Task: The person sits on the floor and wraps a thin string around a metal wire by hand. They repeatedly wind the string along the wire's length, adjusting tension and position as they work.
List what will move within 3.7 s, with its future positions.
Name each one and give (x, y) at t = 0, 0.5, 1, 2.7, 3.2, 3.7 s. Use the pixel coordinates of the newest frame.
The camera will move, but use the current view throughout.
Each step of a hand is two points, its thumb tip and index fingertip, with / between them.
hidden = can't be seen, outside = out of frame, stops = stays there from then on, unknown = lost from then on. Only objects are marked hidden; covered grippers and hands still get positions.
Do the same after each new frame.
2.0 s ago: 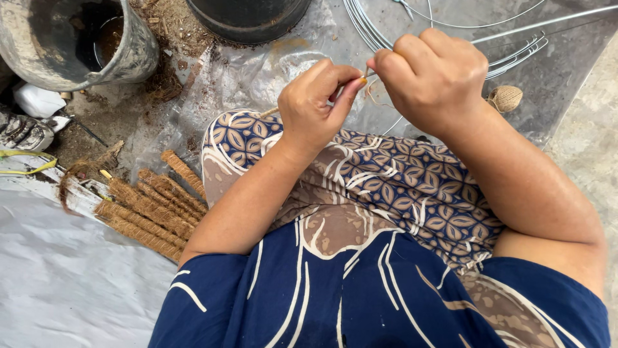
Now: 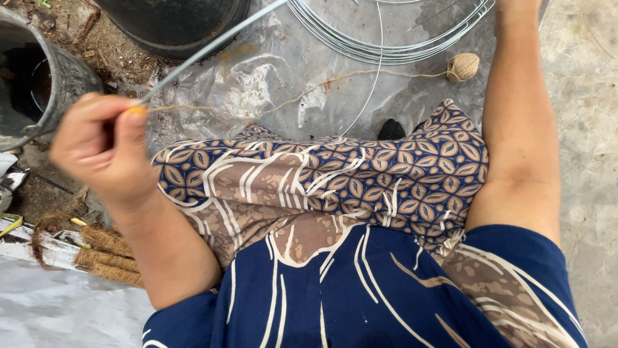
long metal wire: (217, 42) (305, 36) (352, 32) (258, 45) (216, 49) (282, 34)
thin jute string: (290, 101) (298, 87) (281, 93) (258, 47) (237, 94) (321, 90)
left hand: (140, 106)/(135, 112) (255, 74)/(252, 75) (265, 84)/(261, 84) (109, 115)/(94, 112) (96, 122)/(88, 122) (237, 71)/(236, 70)

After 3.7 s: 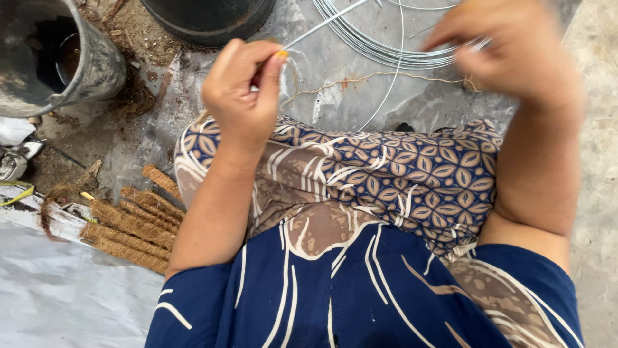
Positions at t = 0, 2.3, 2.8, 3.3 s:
long metal wire: (326, 21) (312, 28) (228, 20) (323, 19)
thin jute string: (357, 79) (281, 42) (306, 81) (362, 72)
left hand: (278, 55)/(278, 53) (135, 95)/(120, 90) (139, 80)/(130, 83) (275, 50)/(272, 53)

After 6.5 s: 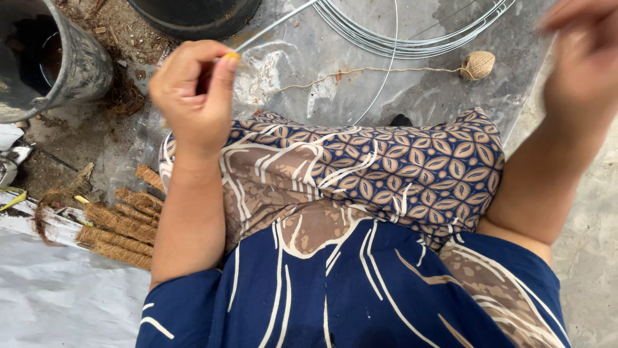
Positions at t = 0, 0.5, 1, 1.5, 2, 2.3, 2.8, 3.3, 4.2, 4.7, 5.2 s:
long metal wire: (277, 23) (320, 30) (319, 30) hidden hidden hidden (297, 65) (297, 69) (340, 50) (361, 31) (359, 20)
thin jute string: (343, 72) (351, 71) (352, 62) (354, 73) (308, 80) (299, 87) (355, 71) (330, 74) (351, 67) (340, 62) (341, 62)
left hand: (228, 56)/(228, 60) (268, 58)/(264, 59) (272, 56)/(267, 57) (280, 65)/(270, 71) (282, 69)/(272, 78) (281, 74)/(274, 82) (287, 69)/(274, 75) (288, 72)/(281, 71) (291, 65)/(281, 65) (278, 61)/(267, 61) (272, 54)/(263, 53)

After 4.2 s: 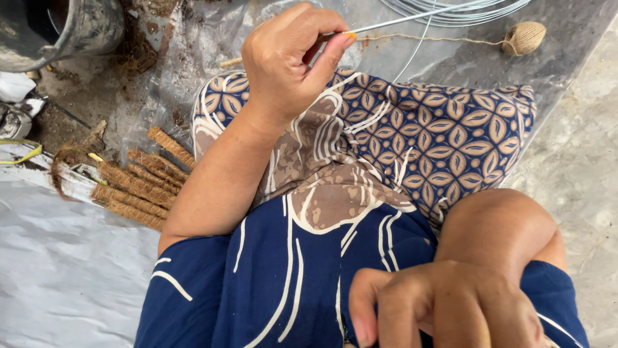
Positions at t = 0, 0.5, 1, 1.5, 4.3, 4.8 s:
long metal wire: (415, 16) outside outside outside outside outside
thin jute string: (425, 39) (412, 32) (412, 32) (360, 27) (343, 4) (365, 15)
left hand: (350, 32)/(339, 31) (335, 26)/(323, 25) (329, 16)/(318, 14) (332, 6)/(323, 3) (109, 22)/(101, 22) (131, 10)/(127, 25)
right hand: (487, 340)/(477, 344) (369, 250)/(375, 208) (309, 120)/(311, 111) (375, 34)/(369, 25) unknown

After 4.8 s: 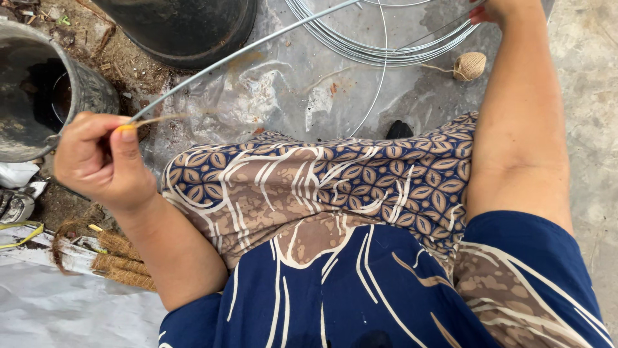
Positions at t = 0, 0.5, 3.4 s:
long metal wire: (237, 53) (341, 36) (275, 49)
thin jute string: (304, 91) (356, 100) (364, 124)
left hand: (128, 118)/(125, 127) (270, 78)/(267, 80) (209, 88)/(206, 91)

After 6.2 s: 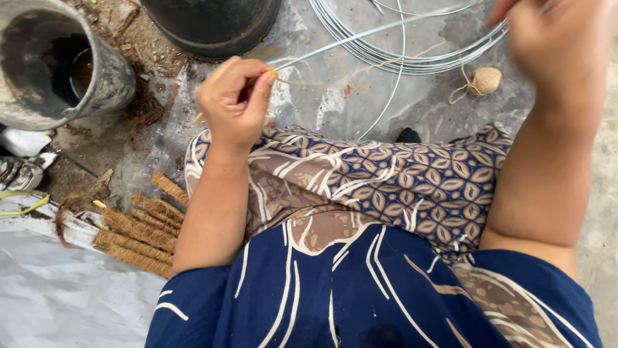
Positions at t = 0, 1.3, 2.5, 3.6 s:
long metal wire: (362, 35) (437, 59) (343, 29) (317, 21)
thin jute string: (362, 71) (344, 103) (337, 82) (318, 139)
left hand: (270, 71)/(268, 74) (332, 93)/(315, 95) (292, 62)/(288, 59) (273, 55)/(270, 54)
right hand: (493, 34)/(476, 23) (322, 64)/(331, 58) (350, 99)/(366, 90) (352, 144)/(358, 143)

